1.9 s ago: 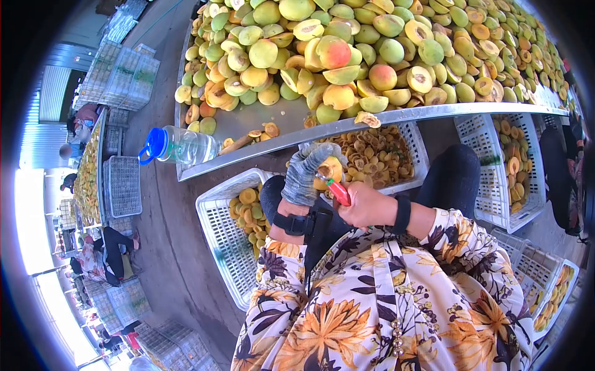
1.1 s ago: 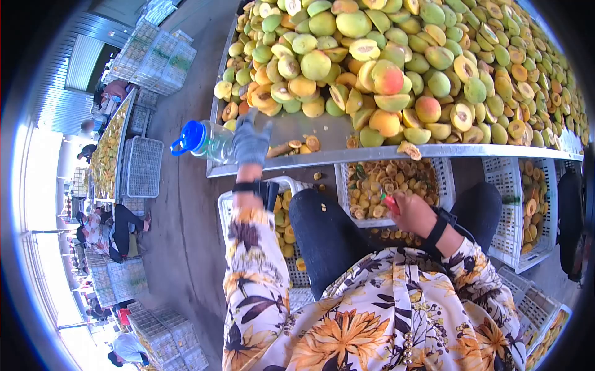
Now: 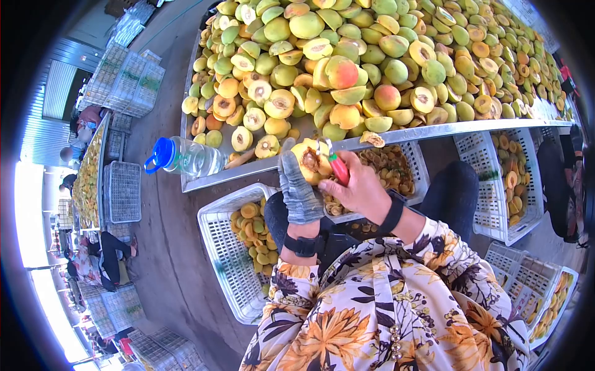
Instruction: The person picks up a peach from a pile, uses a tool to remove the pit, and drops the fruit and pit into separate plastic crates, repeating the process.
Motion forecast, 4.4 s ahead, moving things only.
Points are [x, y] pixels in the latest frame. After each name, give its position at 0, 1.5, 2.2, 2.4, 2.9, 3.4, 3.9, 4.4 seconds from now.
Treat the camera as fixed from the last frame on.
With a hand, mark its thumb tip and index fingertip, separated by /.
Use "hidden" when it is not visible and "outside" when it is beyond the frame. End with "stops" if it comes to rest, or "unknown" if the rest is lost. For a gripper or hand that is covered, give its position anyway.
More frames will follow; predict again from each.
red-handled pitting tool: [338, 167] [343, 190] [362, 186] [354, 171] [349, 181] [352, 189] [344, 195] [341, 192]
large orange-yellow peach half: [311, 161] [334, 171] [312, 173] [335, 190] [317, 167] [340, 170] [330, 179] [326, 180]
peach pit with flesh: [311, 161] [337, 172] [309, 173] [336, 189] [317, 168] [343, 170] [329, 179] [324, 179]
left hand: [284, 155]/[291, 140] [328, 163]/[326, 150] [286, 147]/[313, 151] [313, 142]/[345, 156] [293, 156]/[303, 146] [334, 159]/[331, 147] [322, 158]/[330, 152] [312, 169]/[316, 159]
right hand: [326, 176]/[339, 157] [347, 204]/[349, 195] [358, 208]/[355, 192] [342, 194]/[345, 173] [338, 189]/[347, 182] [355, 201]/[357, 196] [346, 211]/[346, 208] [345, 207]/[344, 202]

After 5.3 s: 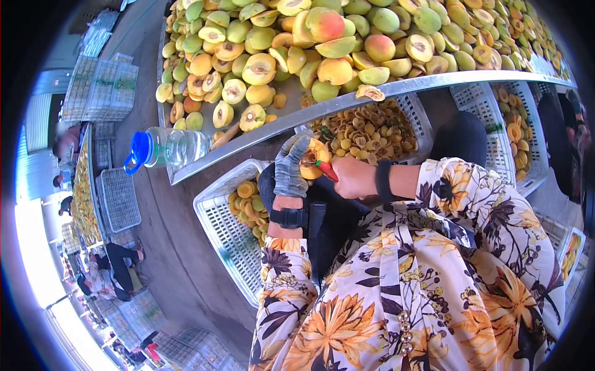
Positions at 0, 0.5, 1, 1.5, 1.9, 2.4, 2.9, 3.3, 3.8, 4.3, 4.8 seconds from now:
red-handled pitting tool: [326, 169] [325, 166] [328, 167] [326, 168] [321, 174] [320, 177] [314, 180] [353, 144] [371, 157] [368, 167] [391, 150]
large orange-yellow peach half: [313, 159] [308, 154] [317, 153] [320, 151] [314, 154] [312, 157] [306, 161] [298, 151] [228, 225] hidden hidden
peach pit with flesh: [310, 158] [307, 153] [312, 153] [317, 151] [309, 155] [308, 159] [300, 162] [338, 116] [354, 145] [350, 151] [375, 135]
left hand: [305, 142]/[305, 135] [281, 147]/[298, 134] [301, 131]/[305, 129] [306, 133]/[304, 128] [299, 139]/[303, 132] [298, 142]/[305, 132] [288, 145]/[299, 135] [259, 140]/[289, 129] [200, 225]/[218, 211] [230, 247]/[225, 236] [387, 155]/[373, 125]
right hand: [338, 183]/[336, 176] [330, 191]/[332, 190] [342, 185]/[339, 171] [328, 198]/[330, 194] [326, 201]/[327, 199] [325, 206]/[320, 201] [319, 210]/[313, 208] [358, 173]/[344, 172] [370, 175]/[372, 169] [366, 184]/[368, 173] [391, 163]/[398, 158]

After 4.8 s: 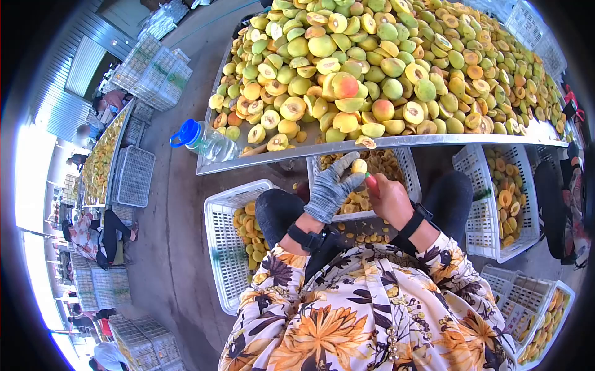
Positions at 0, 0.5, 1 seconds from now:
red-handled pitting tool: [371, 182] [363, 173] [374, 167]
left hand: [363, 180]/[358, 159] [355, 168]/[355, 157] [367, 159]/[366, 159]
right hand: [369, 192]/[376, 189] [373, 181]/[372, 177] [375, 175]/[379, 172]

